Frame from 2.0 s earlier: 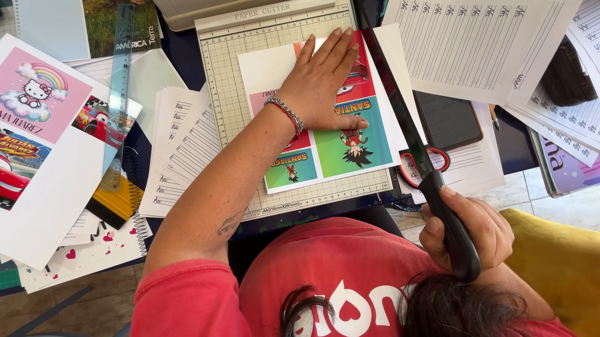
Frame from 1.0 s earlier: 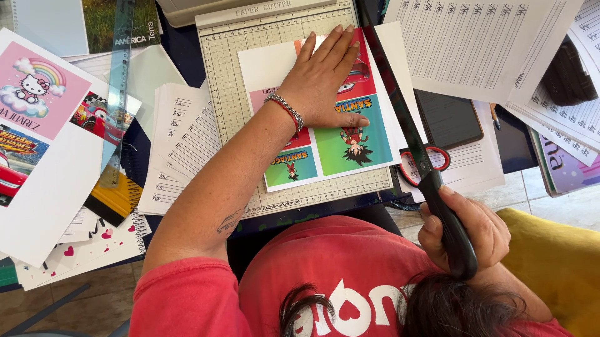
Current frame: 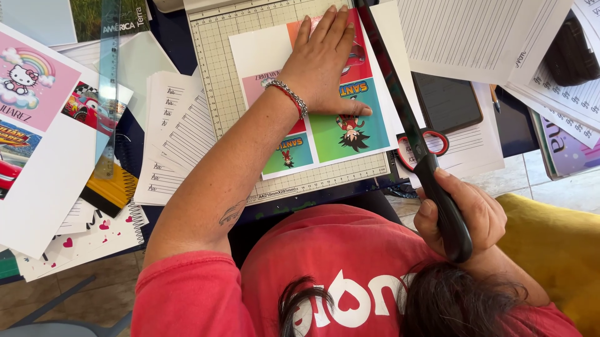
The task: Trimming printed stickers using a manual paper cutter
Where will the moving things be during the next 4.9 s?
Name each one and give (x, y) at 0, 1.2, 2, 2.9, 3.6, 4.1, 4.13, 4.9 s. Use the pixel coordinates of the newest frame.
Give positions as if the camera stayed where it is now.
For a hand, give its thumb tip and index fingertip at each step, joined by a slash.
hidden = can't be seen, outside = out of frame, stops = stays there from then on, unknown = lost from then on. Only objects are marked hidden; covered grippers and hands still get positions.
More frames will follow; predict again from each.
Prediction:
paper cutter blade arm with black handle: (419, 152) (420, 153) (419, 153) (402, 156) (415, 152) (443, 134) stops
printed sticker sheet with green Santiago design: (311, 94) (309, 88) (310, 88) (310, 90) (310, 89) (310, 96) (310, 96) (309, 106)
left hand: (371, 117)/(353, 27) (385, 138)/(365, 58) (385, 142)/(363, 55) (384, 147)/(360, 52) (379, 143)/(363, 52) (361, 135)/(343, 61) (363, 137)/(342, 63) (317, 143)/(322, 95)
right hand: (430, 202)/(444, 177) (429, 201)/(443, 175) (429, 201)/(444, 175) (407, 204)/(421, 185) (419, 201)/(435, 174) (458, 174)/(470, 146) stops

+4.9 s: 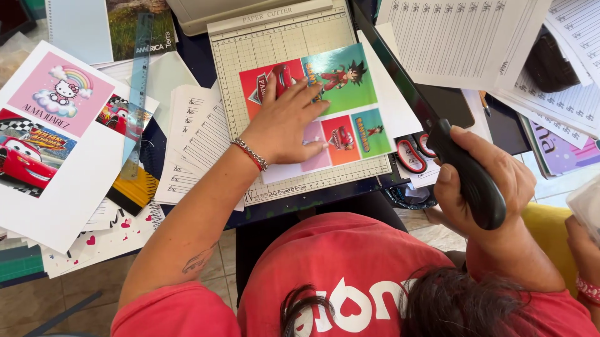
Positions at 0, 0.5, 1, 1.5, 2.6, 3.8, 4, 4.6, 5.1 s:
paper cutter blade arm with black handle: (436, 129) (424, 139) (413, 149) (409, 149) (408, 152) (408, 150) (405, 152) stops
left hand: (324, 146)/(328, 105) (378, 138)/(360, 67) (379, 137)/(359, 65) (380, 136)/(360, 66) (381, 137)/(359, 65) (385, 154)/(359, 66) stops
right hand: (450, 166)/(461, 136) (438, 182)/(452, 154) (423, 192)/(433, 170) (417, 194)/(430, 174) (417, 194)/(429, 173) (415, 194)/(428, 175) (411, 195)/(422, 177) stops

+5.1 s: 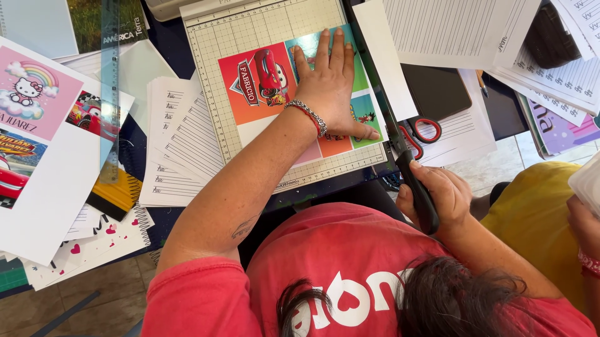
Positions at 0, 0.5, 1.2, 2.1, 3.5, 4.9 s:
paper cutter blade arm with black handle: (397, 142) (397, 142) (387, 144) (429, 107) (421, 117) (407, 128)
printed sticker sheet with green Santiago design: (302, 96) (301, 96) (298, 98) (300, 106) (347, 84) (356, 78)
left hand: (380, 141)/(348, 45) (379, 141)/(348, 44) (376, 142)/(347, 44) (299, 140)/(269, 94) (362, 113)/(342, 51) (367, 105)/(344, 45)
right hand: (406, 186)/(417, 167) (404, 187)/(415, 169) (392, 188)/(403, 172) (452, 137)/(457, 114) (423, 152)/(452, 134) (414, 166)/(439, 156)

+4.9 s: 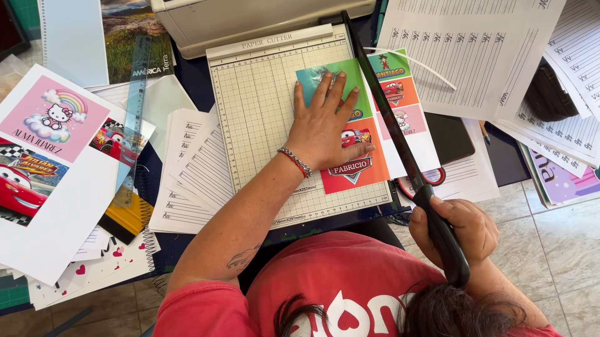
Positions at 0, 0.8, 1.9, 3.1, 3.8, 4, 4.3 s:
paper cutter blade arm with black handle: (413, 173) (412, 174) (413, 175) (394, 180) (423, 167) stops
printed sticker sheet with green Santiago design: (366, 122) (364, 122) (361, 121) (351, 122) (340, 125) (336, 133) (344, 139)
left hand: (375, 147)/(356, 91) (374, 147)/(355, 91) (374, 149)/(355, 92) (374, 167)/(359, 89) (353, 157)/(327, 105) (363, 177)/(315, 120) (363, 171)/(332, 145)
right hand: (419, 210)/(444, 203) (418, 211)/(443, 206) (419, 211)/(444, 205) (396, 215)/(414, 214) (423, 194)/(449, 187) stops

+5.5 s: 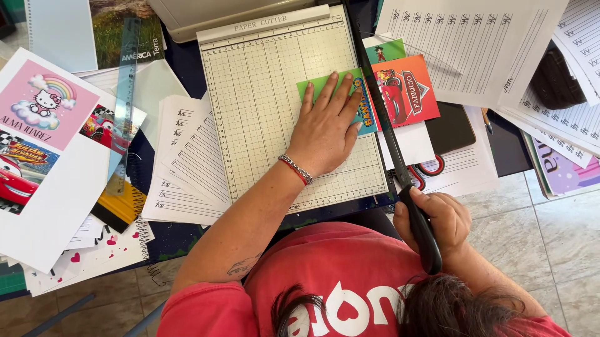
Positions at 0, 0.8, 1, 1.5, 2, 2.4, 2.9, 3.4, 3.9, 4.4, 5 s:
paper cutter blade arm with black handle: (398, 167) (399, 168) (399, 168) (399, 169) (400, 170) (400, 170) (386, 167) (405, 167) stops
right hand: (401, 203)/(417, 191) (402, 204)/(416, 192) (402, 204)/(417, 194) (403, 204)/(418, 194) (402, 205)/(420, 194) (402, 203)/(420, 193) (387, 205)/(401, 199) (409, 199)/(427, 191) (405, 199)/(424, 191) stops

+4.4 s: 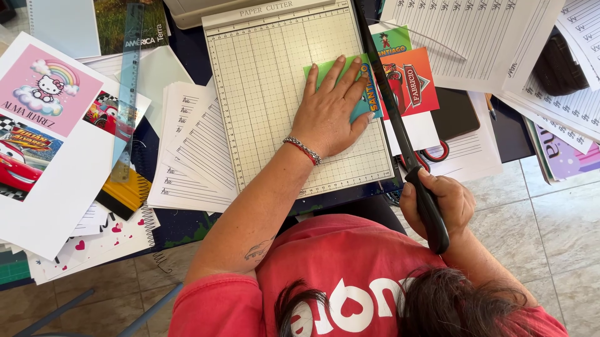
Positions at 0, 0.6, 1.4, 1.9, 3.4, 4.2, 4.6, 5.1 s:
paper cutter blade arm with black handle: (407, 150) (408, 152) (405, 153) (405, 154) (389, 137) stops
printed sticker sheet with green Santiago design: (366, 85) (365, 85) (365, 85) (363, 85) (272, 57) (269, 44) stops
red Cars Fabricio sticker: hidden hidden hidden hidden (407, 83) (318, 35) (267, 62) (263, 67)
strip of three small stickers: (407, 103) (407, 103) (407, 103) (407, 103) (407, 103) (407, 103) (404, 90) (436, 92)
left hand: (371, 115)/(367, 76) (371, 115)/(367, 77) (374, 111)/(366, 78) (373, 112)/(366, 78) (282, 89)/(295, 69) (299, 57)/(287, 37) (280, 84)/(266, 50) (333, 111)/(330, 89)
right hand: (408, 186)/(427, 175) (410, 187)/(428, 176) (406, 187)/(424, 178) (407, 188)/(424, 178) (409, 121)/(401, 46) (436, 49)/(459, 3) (394, 123)/(432, 82) (435, 127)/(465, 76)

